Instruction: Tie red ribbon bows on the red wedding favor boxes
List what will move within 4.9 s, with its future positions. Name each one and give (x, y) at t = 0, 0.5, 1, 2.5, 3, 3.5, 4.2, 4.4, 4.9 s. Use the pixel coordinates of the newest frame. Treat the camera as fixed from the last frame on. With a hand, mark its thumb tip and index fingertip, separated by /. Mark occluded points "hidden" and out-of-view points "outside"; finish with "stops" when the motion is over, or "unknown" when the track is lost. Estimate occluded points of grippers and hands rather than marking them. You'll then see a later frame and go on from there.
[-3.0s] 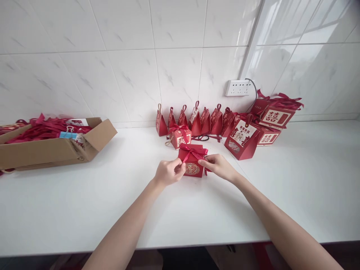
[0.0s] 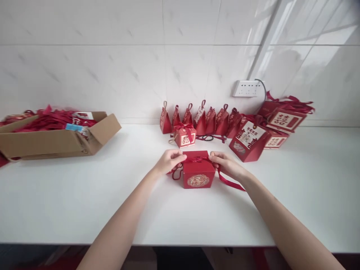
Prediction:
red favor box with gold emblem: (198, 171) (196, 168) (204, 178) (203, 177) (201, 181) (200, 177) (199, 178) (200, 181) (202, 180)
left hand: (188, 155)/(181, 160) (188, 152)/(179, 158) (195, 160)/(184, 164) (204, 149)/(195, 148) (198, 154)/(194, 156) (202, 159)/(201, 162) (201, 158)/(201, 165) (205, 160)/(204, 164) (203, 156)/(205, 164)
right hand: (207, 156)/(215, 163) (209, 159)/(214, 166) (206, 155)/(202, 161) (201, 158)/(197, 161) (201, 159)/(198, 162) (203, 155)/(200, 158) (202, 157)/(202, 161) (203, 157)/(203, 160) (207, 155)/(205, 156)

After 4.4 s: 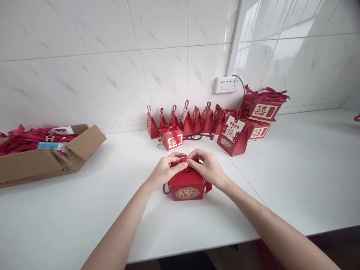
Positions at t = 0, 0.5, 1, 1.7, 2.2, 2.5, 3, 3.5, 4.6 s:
red favor box with gold emblem: (187, 184) (189, 183) (189, 186) (186, 185) (184, 184) (185, 183) (185, 179) stops
red satin ribbon: (186, 164) (187, 162) (185, 165) (186, 173) (185, 172) (185, 172) (184, 172) (183, 172) (182, 176)
left hand: (188, 162)/(189, 166) (186, 159)/(189, 166) (184, 158)/(187, 167) (178, 171)/(167, 181) (180, 172)/(180, 172) (175, 172)/(179, 175) (173, 173)/(169, 174) (174, 172)/(166, 187) (169, 179)/(162, 187)
right hand: (187, 159)/(188, 162) (190, 157)/(189, 158) (190, 162)/(189, 167) (200, 165)/(197, 171) (193, 181)/(208, 186) (195, 173)/(198, 178) (193, 176)/(206, 181) (192, 169)/(202, 183) (196, 172)/(205, 178)

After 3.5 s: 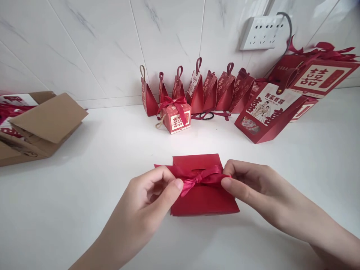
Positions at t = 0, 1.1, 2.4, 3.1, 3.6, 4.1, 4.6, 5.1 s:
red favor box with gold emblem: (201, 187) (198, 187) (191, 206) (196, 236) (195, 241) (198, 226) (191, 238) (199, 221)
red satin ribbon: (199, 178) (195, 181) (183, 181) (193, 205) (192, 213) (182, 216) (193, 210) (191, 195)
left hand: (184, 179)/(170, 202) (175, 185)/(163, 197) (171, 187)/(176, 177) (187, 196)/(201, 184) (185, 199)/(202, 191) (175, 189)/(202, 188) (172, 191)/(198, 183) (172, 192)/(171, 183)
right hand: (218, 176)/(232, 196) (221, 177)/(234, 186) (212, 185)/(204, 167) (232, 223)/(219, 225) (254, 259)/outside outside/(156, 269) outside (194, 154)/(227, 180)

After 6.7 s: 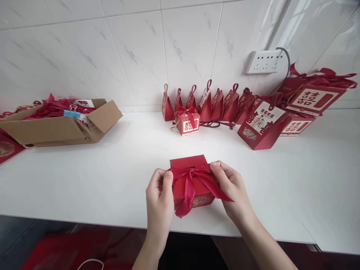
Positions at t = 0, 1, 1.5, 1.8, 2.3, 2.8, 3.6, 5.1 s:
red favor box with gold emblem: (192, 183) (195, 184) (194, 185) (193, 183) (196, 184) (194, 182) (194, 182) (194, 191)
left hand: (169, 171)/(168, 188) (190, 171)/(201, 174) (179, 170)/(187, 157) (178, 166)/(181, 166) (179, 170)/(182, 175) (178, 160)/(178, 172) (174, 164)/(171, 173) (176, 161)/(167, 178)
right hand: (210, 161)/(212, 179) (218, 200)/(205, 198) (229, 183)/(221, 172) (207, 161)/(204, 164) (207, 162)/(208, 167) (206, 157)/(211, 173) (215, 166)/(217, 168) (201, 159)/(216, 177)

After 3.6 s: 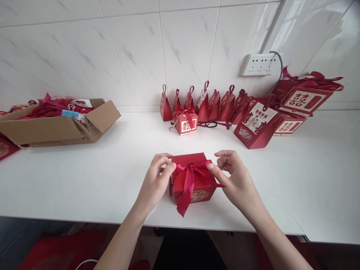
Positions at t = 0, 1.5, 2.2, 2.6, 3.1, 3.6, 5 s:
red favor box with gold emblem: (192, 179) (192, 187) (189, 186) (188, 187) (187, 189) (187, 188) (190, 185)
left hand: (173, 162)/(170, 171) (174, 160)/(166, 176) (169, 162)/(173, 160) (174, 168)/(172, 163) (171, 162)/(172, 158) (174, 163)/(171, 165) (171, 161)/(169, 169)
right hand: (211, 163)/(214, 165) (199, 157)/(213, 174) (202, 160)/(211, 174) (201, 160)/(210, 172) (201, 160)/(210, 172) (200, 160)/(209, 171) (223, 168)/(211, 162)

